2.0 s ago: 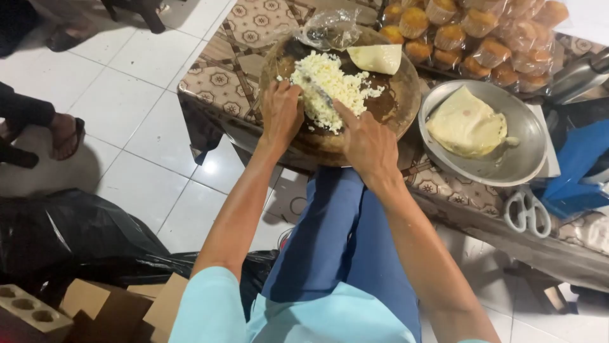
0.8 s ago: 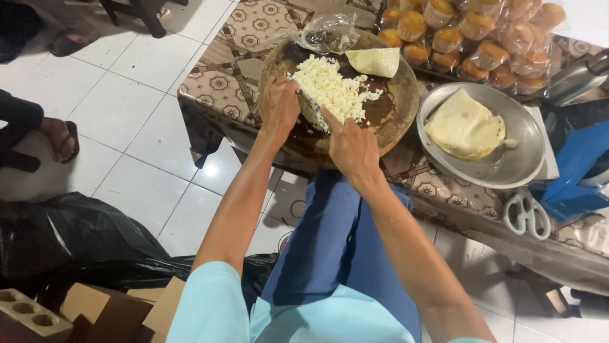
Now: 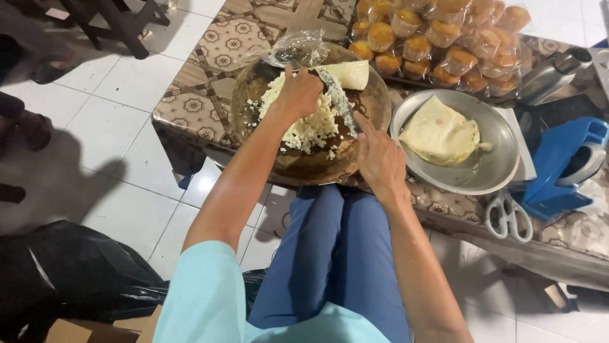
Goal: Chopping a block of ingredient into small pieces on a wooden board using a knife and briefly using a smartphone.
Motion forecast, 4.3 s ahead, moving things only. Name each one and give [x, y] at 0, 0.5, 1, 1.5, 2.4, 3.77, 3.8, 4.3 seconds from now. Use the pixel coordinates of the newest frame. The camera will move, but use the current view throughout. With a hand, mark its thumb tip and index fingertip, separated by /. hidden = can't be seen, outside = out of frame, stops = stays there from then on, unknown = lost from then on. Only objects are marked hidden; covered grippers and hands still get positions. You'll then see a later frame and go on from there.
kitchen knife: [341, 100] [347, 97] [350, 101] [274, 133] [276, 129] [274, 136] [274, 137] [266, 128]
small slice of pale cheese: hidden hidden hidden [255, 87] [277, 127] hidden hidden hidden
left hand: [312, 96]/[311, 102] [316, 106]/[322, 105] [322, 101]/[327, 96] [257, 89]/[257, 84] [271, 132]/[269, 128] [265, 129]/[268, 128] [265, 128]/[269, 128] [263, 135]/[262, 130]
right hand: [365, 137]/[355, 114] [368, 135]/[363, 109] [370, 138]/[366, 111] [303, 164]/[293, 143] [315, 162]/[297, 138] [302, 167]/[288, 145] stops

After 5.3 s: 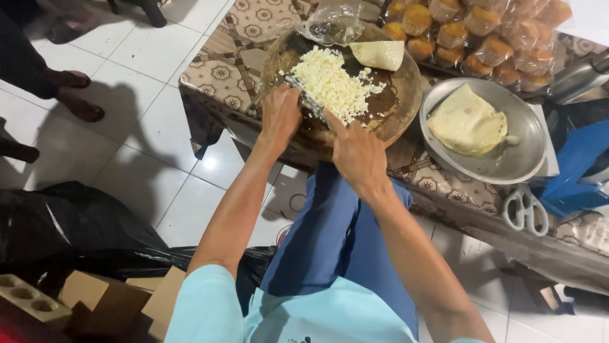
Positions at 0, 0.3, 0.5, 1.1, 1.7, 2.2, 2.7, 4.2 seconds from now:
kitchen knife: [309, 99] [319, 93] [332, 88] [318, 99] [316, 92] [322, 96] [330, 88] [358, 85]
left hand: [294, 106]/[294, 104] [300, 104]/[297, 103] [315, 108]/[311, 100] [304, 99]/[306, 98] [305, 97]/[303, 99] [310, 89]/[308, 87] [315, 80]/[310, 71] [315, 80]/[306, 73]
right hand: [339, 139]/[327, 116] [345, 126]/[334, 106] [358, 124]/[348, 102] [344, 134]/[328, 108] [350, 129]/[331, 103] [348, 127]/[330, 101] [356, 121]/[340, 98] [380, 122]/[370, 95]

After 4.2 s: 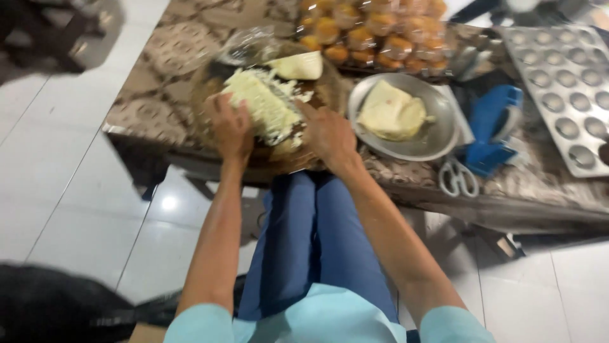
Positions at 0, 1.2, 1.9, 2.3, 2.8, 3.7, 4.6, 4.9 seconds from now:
kitchen knife: [283, 97] [292, 89] [293, 84] [316, 98] [298, 90] [287, 84] [268, 96] [263, 89]
right hand: [311, 127]/[296, 104] [322, 106]/[310, 99] [323, 110]/[313, 97] [348, 122]/[340, 112] [327, 112]/[317, 97] [308, 106]/[296, 90] [292, 126]/[282, 110] [293, 111]/[281, 93]

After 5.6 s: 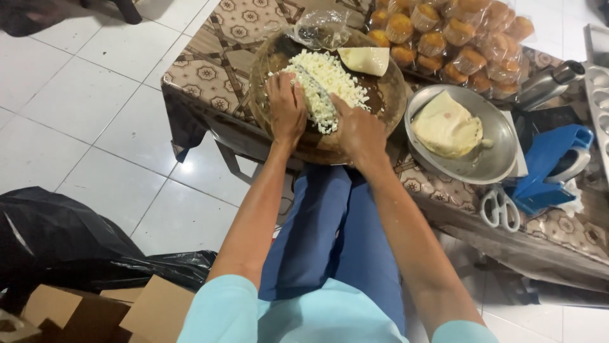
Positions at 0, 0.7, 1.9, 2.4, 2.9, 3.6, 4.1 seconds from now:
kitchen knife: [317, 86] [319, 90] [325, 89] [346, 93] hidden hidden hidden
left hand: [294, 82]/[297, 79] [289, 81]/[294, 76] [286, 85]/[285, 79] [301, 83]/[298, 79] [549, 169]/[553, 160] outside [481, 319]/[476, 334]
right hand: [338, 117]/[331, 99] [340, 121]/[333, 103] [355, 114]/[352, 96] [378, 129]/[383, 104] [536, 215]/[567, 197] outside outside

